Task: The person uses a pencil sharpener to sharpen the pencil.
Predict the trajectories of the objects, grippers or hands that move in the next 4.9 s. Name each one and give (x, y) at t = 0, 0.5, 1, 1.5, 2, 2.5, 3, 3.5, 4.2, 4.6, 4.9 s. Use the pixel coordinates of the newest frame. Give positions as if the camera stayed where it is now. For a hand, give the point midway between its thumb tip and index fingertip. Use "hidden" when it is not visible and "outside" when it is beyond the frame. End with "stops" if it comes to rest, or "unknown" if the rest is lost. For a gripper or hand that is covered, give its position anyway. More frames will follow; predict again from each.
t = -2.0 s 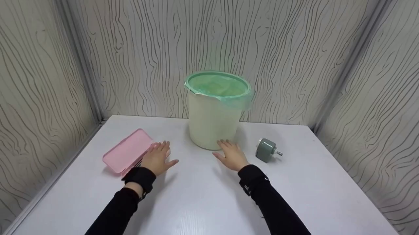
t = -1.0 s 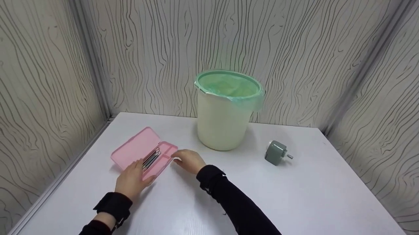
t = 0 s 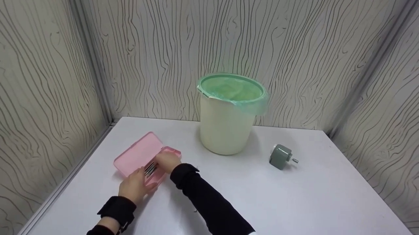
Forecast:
dark teal pencil: hidden hidden hidden hidden hidden (166, 158) (185, 155) (195, 154) (199, 154) (200, 156) (201, 160)
left hand: (156, 183) (156, 185) (156, 185) (157, 186) (156, 187) (156, 186) (164, 184) (191, 169) (207, 169) (206, 171) (200, 173)
right hand: (163, 171) (160, 170) (159, 172) (160, 172) (167, 165) (175, 165) (190, 162) (201, 161) (204, 162) (205, 164) (210, 165)

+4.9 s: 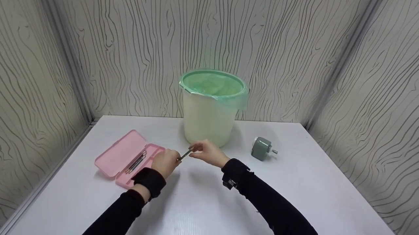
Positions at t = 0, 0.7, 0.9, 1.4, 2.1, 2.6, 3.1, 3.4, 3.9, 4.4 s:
dark teal pencil: (185, 155) (188, 159) (189, 159) (195, 163) (197, 164) (197, 165) (195, 166) (197, 167) (196, 168) (199, 169)
green hand-crank pencil sharpener: (261, 149) (261, 149) (261, 149) (261, 149) (261, 149) (261, 148) (260, 149) (260, 149) (254, 152) (236, 168)
left hand: (185, 168) (186, 170) (189, 169) (195, 170) (197, 172) (196, 173) (195, 173) (196, 174) (195, 175) (198, 177)
right hand: (194, 159) (198, 164) (200, 164) (207, 169) (236, 156) (262, 147) (266, 151) (266, 151) (258, 155) (240, 171)

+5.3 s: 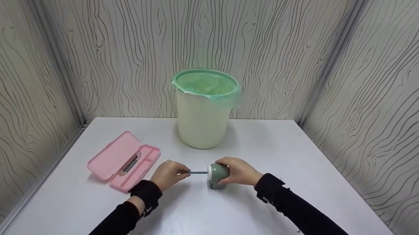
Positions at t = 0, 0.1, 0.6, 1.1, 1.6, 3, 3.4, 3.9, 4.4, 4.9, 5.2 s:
dark teal pencil: (197, 172) (197, 173) (197, 173) (200, 173) (202, 173) (205, 173) stops
left hand: (195, 180) (195, 180) (195, 180) (196, 181) (199, 180) (203, 180) (204, 180) (206, 180) (208, 180) (212, 177) (221, 177)

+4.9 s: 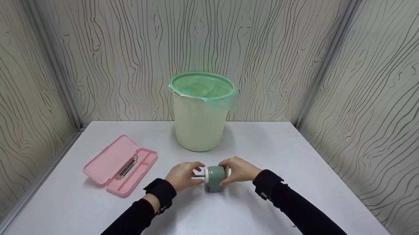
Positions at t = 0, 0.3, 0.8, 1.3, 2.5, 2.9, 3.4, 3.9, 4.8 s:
left hand: (210, 180) (218, 179) (222, 180) stops
right hand: (223, 184) (224, 184) (223, 184) (224, 185) (230, 176) (233, 174) (232, 172) (232, 171) (232, 183)

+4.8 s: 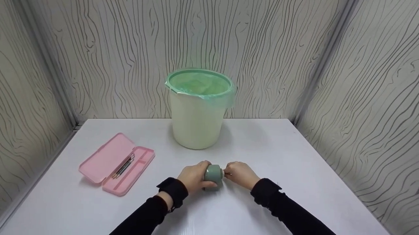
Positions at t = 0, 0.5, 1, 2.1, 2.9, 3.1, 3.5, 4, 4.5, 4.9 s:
right hand: (230, 181) (231, 187) (230, 191) (233, 185) (232, 175) (231, 171) (229, 169) (229, 175) (229, 181) (229, 186)

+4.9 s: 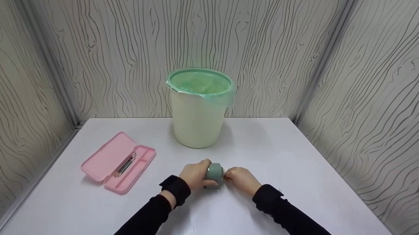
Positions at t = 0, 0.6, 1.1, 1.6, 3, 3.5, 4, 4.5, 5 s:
right hand: (230, 184) (232, 191) (233, 188) (234, 185) (231, 168) (230, 168) (230, 169) (231, 173) (231, 179)

